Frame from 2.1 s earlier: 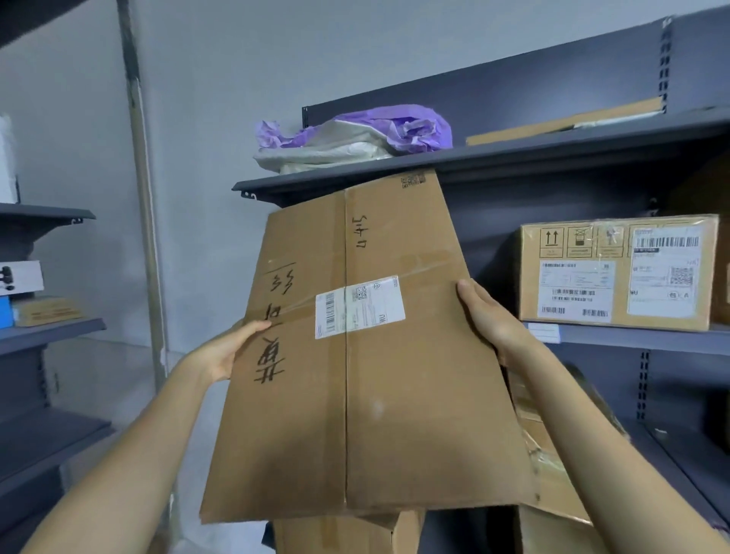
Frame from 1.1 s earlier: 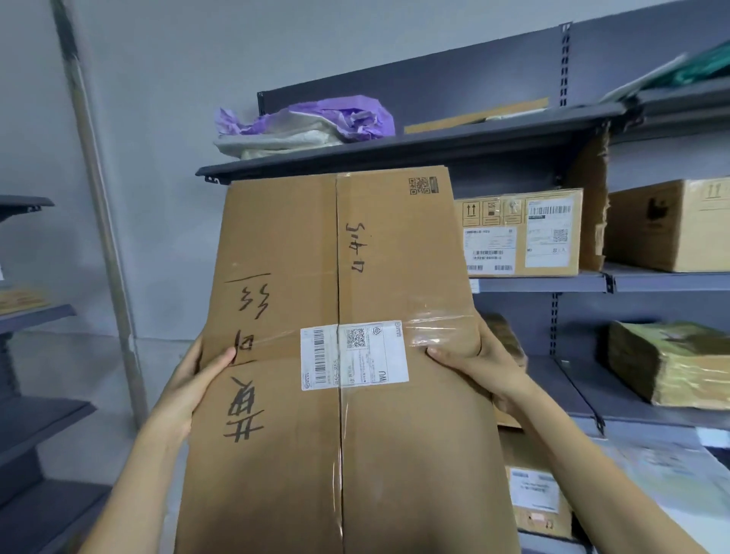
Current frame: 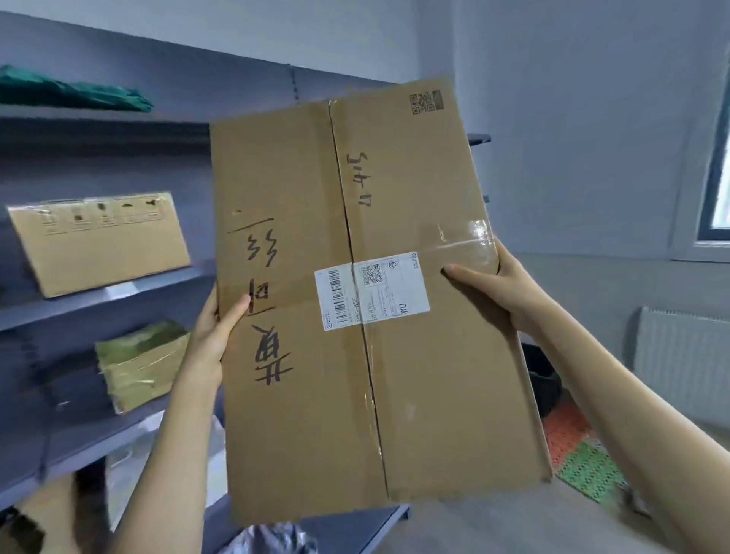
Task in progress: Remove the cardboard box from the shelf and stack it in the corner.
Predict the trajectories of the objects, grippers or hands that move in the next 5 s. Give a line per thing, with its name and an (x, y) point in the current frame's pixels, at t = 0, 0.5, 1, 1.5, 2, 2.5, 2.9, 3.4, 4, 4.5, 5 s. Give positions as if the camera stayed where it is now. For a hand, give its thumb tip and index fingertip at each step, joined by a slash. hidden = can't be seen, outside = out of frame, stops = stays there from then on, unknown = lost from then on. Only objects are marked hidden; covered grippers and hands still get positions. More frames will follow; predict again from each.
large cardboard box with handwriting: (371, 303) (552, 261) (710, 270) outside outside outside outside (695, 370) stops
left hand: (248, 295)/(241, 275) (474, 239)/(465, 231) (630, 246)/(620, 243) (671, 294)/(654, 295) (691, 374)/(682, 377) (703, 416)/(692, 416) (720, 411)/(709, 405) (644, 312)/(642, 317) (543, 268)/(529, 274) (455, 290)/(446, 295) (400, 258)/(389, 264)
right hand: (445, 265)/(453, 236) (621, 245)/(637, 230) outside outside outside outside outside (694, 292)/(685, 298) (567, 251)/(550, 256) (466, 276)/(454, 280) (424, 246)/(423, 242)

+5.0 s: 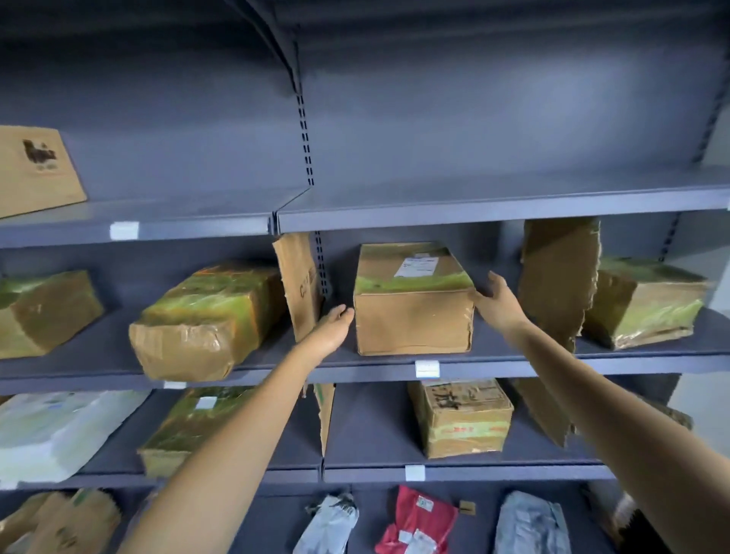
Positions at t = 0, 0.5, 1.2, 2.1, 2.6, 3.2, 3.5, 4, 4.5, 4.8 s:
small cardboard box with yellow tape: (413, 299) (421, 307) (479, 466) outside outside outside stops
left hand: (352, 306)/(345, 305) (366, 281)/(361, 294) outside outside outside outside outside outside/(719, 491) outside/(12, 513) outside
right hand: (465, 290)/(489, 275) (479, 281)/(476, 291) (595, 551)/(593, 540) outside outside outside outside outside (206, 417)/(191, 385) outside

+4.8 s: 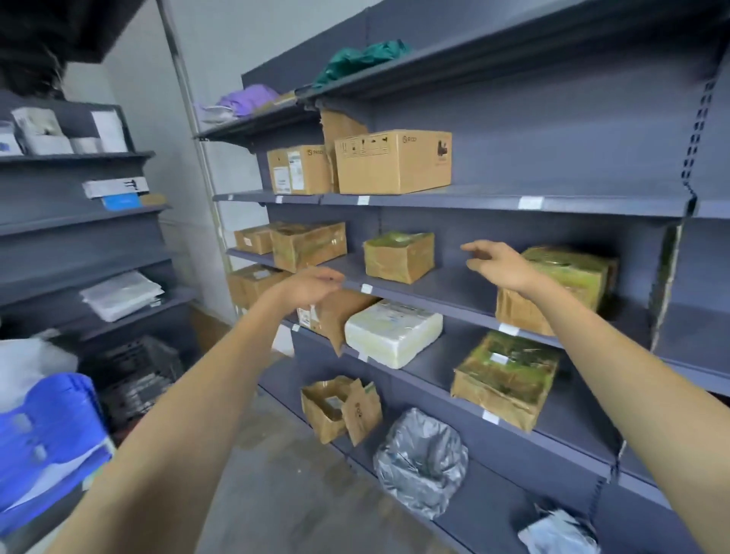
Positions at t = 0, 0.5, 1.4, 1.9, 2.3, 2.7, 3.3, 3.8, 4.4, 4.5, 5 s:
cardboard box with handling symbols: (394, 162) (394, 162) (377, 168) (388, 176) (529, 232) outside hidden hidden hidden hidden hidden
left hand: (340, 284)/(345, 279) (314, 206)/(318, 205) (351, 136)/(349, 151) (356, 139)/(359, 151) (484, 170)/(475, 192) outside unknown
right hand: (469, 261)/(459, 247) (403, 177)/(401, 161) (398, 129)/(390, 139) (420, 123)/(414, 141) (601, 177)/(593, 207) unknown

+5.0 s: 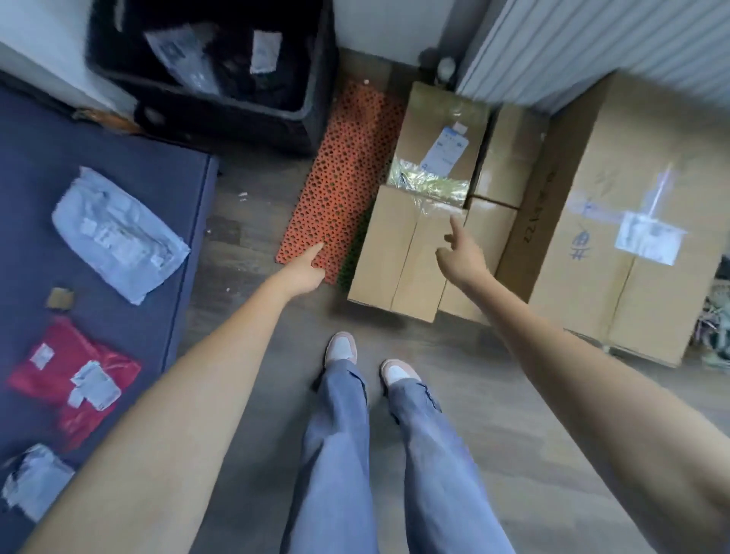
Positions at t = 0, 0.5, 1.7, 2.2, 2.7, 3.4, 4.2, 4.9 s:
left hand: (322, 271)/(323, 243) outside unknown
right hand: (445, 250)/(453, 214) outside unknown

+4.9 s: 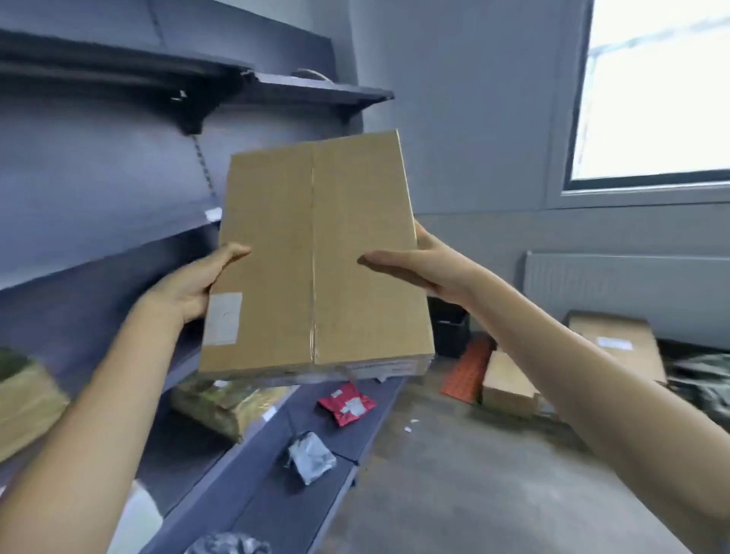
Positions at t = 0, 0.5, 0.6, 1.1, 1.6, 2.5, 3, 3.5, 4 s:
Pico cardboard box with two shipping labels: (317, 260) (462, 269) (460, 255) (480, 245) (510, 281) (550, 344) stops
left hand: (253, 250)/(263, 256) (431, 241)/(434, 250) (434, 229)/(436, 239) (460, 221)/(463, 227) (492, 256)/(495, 262) (527, 321)/(523, 321) (511, 319)/(511, 322) (505, 298)/(505, 302) (451, 243)/(448, 247)
right hand: (369, 262)/(375, 228) (502, 252)/(507, 248) (494, 235)/(496, 235) (501, 216)/(506, 222) (524, 251)/(531, 256) (542, 323)/(542, 329) (533, 332)/(536, 341) (534, 301)/(537, 307) (467, 233)/(464, 237)

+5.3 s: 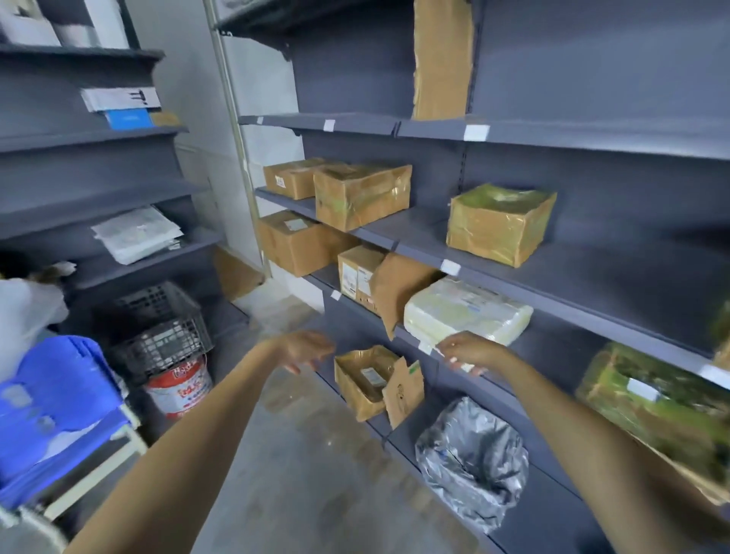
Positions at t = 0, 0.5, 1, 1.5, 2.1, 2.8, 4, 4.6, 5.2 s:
cardboard box with two white labels and red mark: (360, 275) (360, 275) (360, 275) (362, 275) (337, 271) (329, 276) outside hidden hidden
left hand: (334, 345)/(331, 345) (275, 292)/(275, 296) (309, 266)/(312, 269) (348, 262)/(348, 264) (319, 255)/(318, 263) (316, 267)/(325, 267) outside unknown
right hand: (442, 350)/(438, 353) (337, 291)/(337, 288) (351, 280)/(375, 268) (368, 283)/(386, 287) (359, 279)/(360, 292) (336, 284)/(338, 298) outside unknown

